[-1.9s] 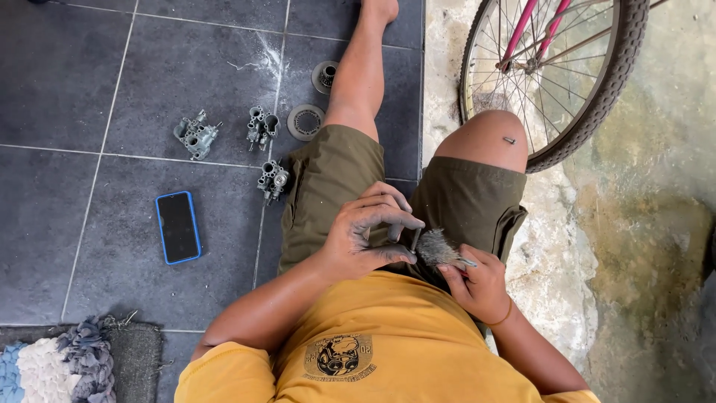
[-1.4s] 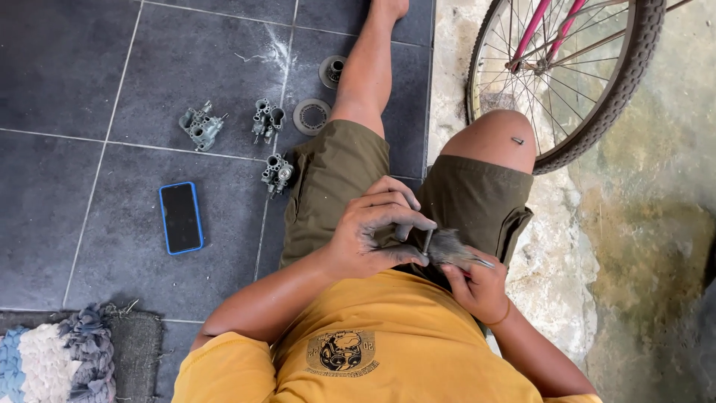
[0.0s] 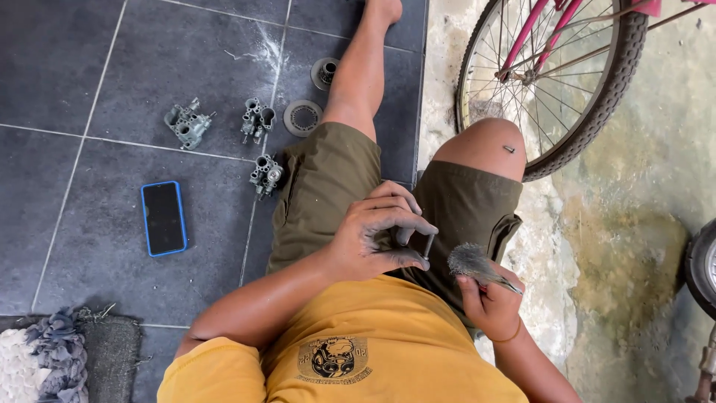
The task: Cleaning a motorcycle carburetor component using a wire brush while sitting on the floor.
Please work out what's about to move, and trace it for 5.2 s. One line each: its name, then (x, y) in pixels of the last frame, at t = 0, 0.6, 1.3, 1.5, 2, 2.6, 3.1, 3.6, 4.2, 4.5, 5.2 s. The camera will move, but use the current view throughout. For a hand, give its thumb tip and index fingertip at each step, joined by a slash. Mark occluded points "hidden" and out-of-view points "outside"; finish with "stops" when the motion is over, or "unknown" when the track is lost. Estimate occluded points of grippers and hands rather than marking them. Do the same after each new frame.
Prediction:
wire brush with red handle: (479, 266) (448, 259) (445, 260) (452, 263) (443, 261) (471, 270) (481, 277) (494, 278) (488, 273) (480, 261) (453, 258)
long thin metal screw: (428, 246) (428, 248) (425, 252) (423, 249) (422, 249) (432, 249) (436, 255) (449, 247) (446, 255) (440, 254) (435, 246)
left hand: (427, 269)/(430, 233) (433, 267)/(430, 233) (428, 269)/(427, 237) (425, 266)/(423, 235) (424, 269)/(423, 234) (435, 267)/(433, 235) (437, 276)/(437, 242) (447, 268)/(449, 234) (447, 275)/(451, 241) (440, 275)/(440, 239) (437, 267)/(437, 232)
right hand: (464, 275)/(463, 269) (447, 271)/(463, 283) (449, 272)/(467, 283) (456, 273)/(473, 284) (447, 273)/(465, 283) (455, 273)/(476, 290) (450, 276)/(464, 276) (455, 266)/(456, 280) (452, 266)/(451, 266) (455, 263)/(450, 272) (454, 270)/(469, 282)

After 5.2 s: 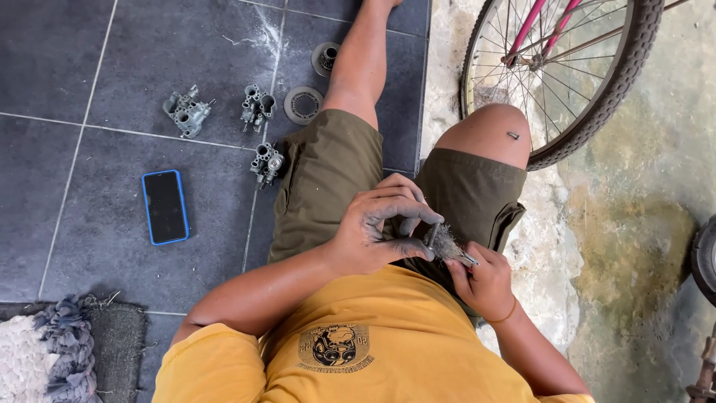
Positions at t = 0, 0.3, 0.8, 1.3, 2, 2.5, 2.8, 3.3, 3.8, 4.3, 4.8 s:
wire brush with red handle: (450, 247) (457, 259) (451, 249) (448, 248) (460, 252) (469, 255) (449, 249) (440, 250) (445, 245) (433, 253) (453, 251)
long thin metal screw: (432, 236) (435, 240) (426, 240) (422, 238) (423, 237) (427, 241) (426, 239) (417, 231) (424, 230) (423, 228) (431, 246)
left hand: (434, 257)/(434, 221) (435, 260)/(435, 227) (431, 263)/(430, 225) (429, 262)/(427, 224) (427, 258)/(429, 222) (429, 264)/(432, 227) (429, 262)/(431, 224) (421, 254)/(422, 218) (426, 253)/(426, 218) (427, 252)/(427, 216) (429, 269)/(440, 235)
right hand: (451, 259)/(466, 271) (450, 261)/(465, 267) (442, 255)/(458, 270) (437, 258)/(448, 272) (443, 261)/(451, 270) (449, 261)/(466, 278) (449, 263)/(461, 272) (442, 266)/(459, 275) (442, 260)/(458, 270) (431, 259)/(448, 266) (441, 264)/(436, 257)

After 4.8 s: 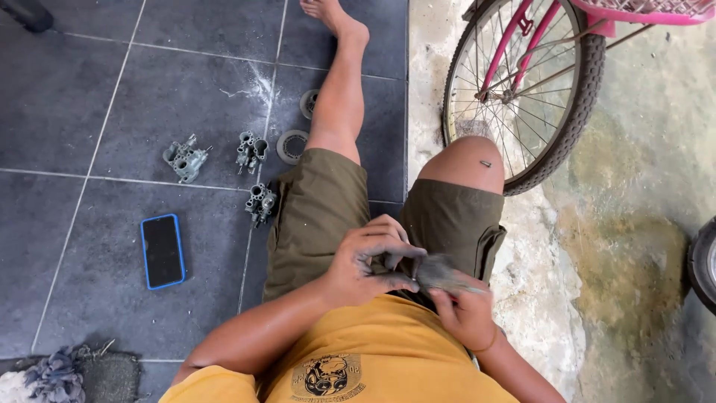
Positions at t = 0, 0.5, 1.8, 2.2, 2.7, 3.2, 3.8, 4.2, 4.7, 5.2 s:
wire brush with red handle: (444, 276) (433, 279) (484, 288) (476, 282) (460, 274) (466, 276) (447, 270) (450, 272) (446, 266) (421, 276)
long thin metal screw: (415, 270) (412, 265) (427, 268) (423, 266) (418, 257) (421, 266) (418, 265) (421, 270) (420, 267) (403, 261)
left hand: (415, 292)/(422, 259) (413, 285)/(418, 252) (428, 287)/(427, 257) (425, 286)/(422, 255) (421, 279)/(418, 248) (424, 287)/(422, 257) (423, 285)/(421, 253) (425, 290)/(424, 257) (419, 284)/(422, 256) (406, 283)/(404, 248)
right hand: (434, 290)/(428, 283) (432, 293)/(438, 291) (448, 286)/(447, 300) (442, 285)/(456, 296) (443, 284)/(444, 289) (437, 282)/(451, 301) (422, 287)/(445, 302) (426, 279)/(446, 300) (431, 284)/(446, 294) (425, 292)/(445, 301)

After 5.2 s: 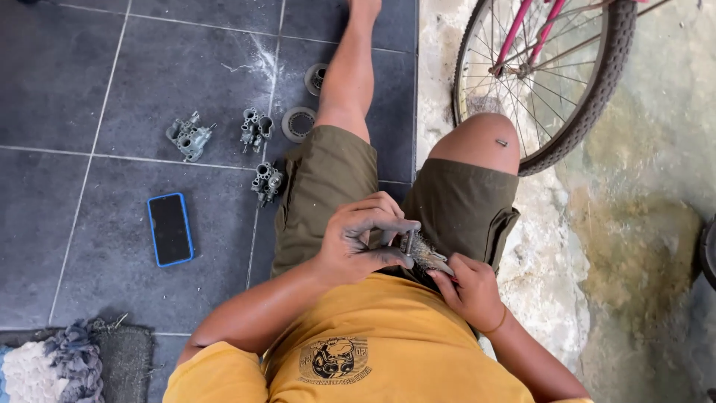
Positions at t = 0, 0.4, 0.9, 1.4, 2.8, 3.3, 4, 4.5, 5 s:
wire brush with red handle: (428, 256) (444, 249) (459, 255) (473, 259) (458, 255) (465, 219) (473, 224) (454, 236) (447, 235)
long thin metal screw: (411, 243) (416, 244) (423, 249) (416, 243) (416, 244) (388, 212) (416, 214) (413, 213) (418, 231)
left hand: (414, 266)/(412, 230) (420, 265)/(417, 232) (426, 269)/(424, 237) (420, 265)/(418, 230) (418, 266)/(417, 234) (390, 224)/(387, 208) (424, 229)/(420, 202) (420, 231)/(418, 207) (423, 251)/(418, 226)
right hand: (432, 272)/(453, 281) (434, 265)/(448, 268) (439, 265)/(449, 274) (444, 262)/(447, 272) (436, 266)/(438, 271) (448, 253)/(463, 264) (451, 254)/(460, 274) (437, 258)/(451, 273) (428, 259)/(448, 274)

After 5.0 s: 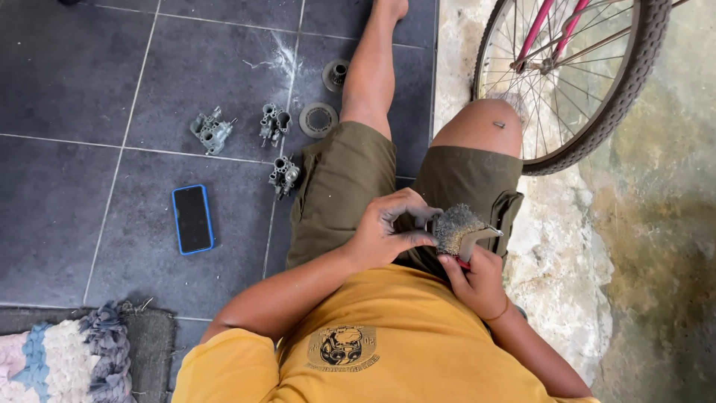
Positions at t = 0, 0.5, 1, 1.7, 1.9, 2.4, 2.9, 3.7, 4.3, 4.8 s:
wire brush with red handle: (463, 233) (448, 236) (462, 239) (469, 246) (477, 244) (486, 264) (466, 253) (530, 212) (539, 258) (475, 282)
long thin metal screw: (433, 226) (424, 216) (432, 229) (426, 227) (438, 237) (443, 248) (437, 245) (452, 257) (439, 258) (440, 260)
left hand: (437, 245)/(433, 221) (429, 237)/(425, 209) (439, 249)/(434, 222) (429, 247)/(427, 216) (443, 257)/(440, 226) (450, 267)/(446, 235) (444, 264)/(438, 233) (454, 269)/(455, 244) (441, 277)/(441, 245) (446, 277)/(444, 244)
right hand: (443, 256)/(463, 271) (436, 264)/(450, 268) (442, 261)/(460, 270) (451, 264)/(469, 276) (443, 261)/(465, 274) (443, 270)/(453, 284) (439, 266)/(451, 278) (460, 259)/(460, 256) (474, 270)/(464, 269) (446, 269)/(448, 271)

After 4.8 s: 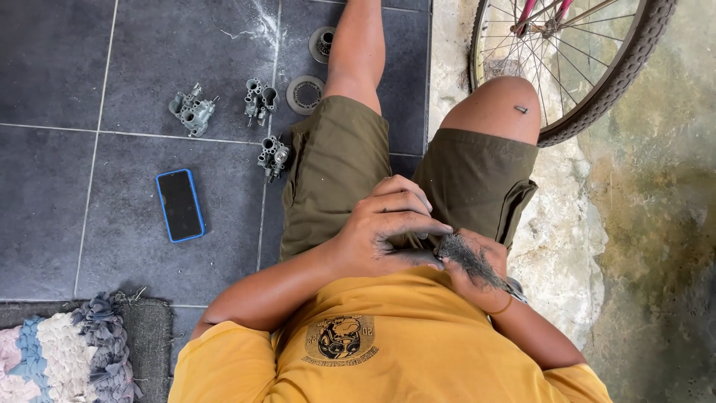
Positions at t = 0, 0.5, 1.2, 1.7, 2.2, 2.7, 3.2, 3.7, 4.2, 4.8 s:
wire brush with red handle: (475, 264) (474, 261) (477, 261) (452, 248) (441, 242) (486, 233) (450, 250) (456, 255) (461, 277) (447, 268)
long thin metal screw: (441, 247) (443, 247) (434, 239) (432, 236) (427, 236) (421, 224) (425, 239) (368, 247) (416, 265) (429, 269)
left hand: (448, 265)/(445, 231) (452, 263)/(446, 231) (441, 257)/(433, 221) (435, 260)/(433, 218) (433, 259)/(430, 219) (423, 247)/(418, 210) (428, 261)/(424, 225) (368, 269)/(367, 236) (420, 281)/(419, 246) (434, 290)/(433, 255)
right hand: (446, 251)/(449, 253) (442, 252)/(448, 257) (440, 260)/(462, 237) (452, 246)/(465, 261) (439, 253)/(456, 255) (462, 245)/(472, 253) (442, 247)/(459, 261) (443, 260)/(454, 253) (450, 255)/(457, 261) (451, 246)/(455, 255)

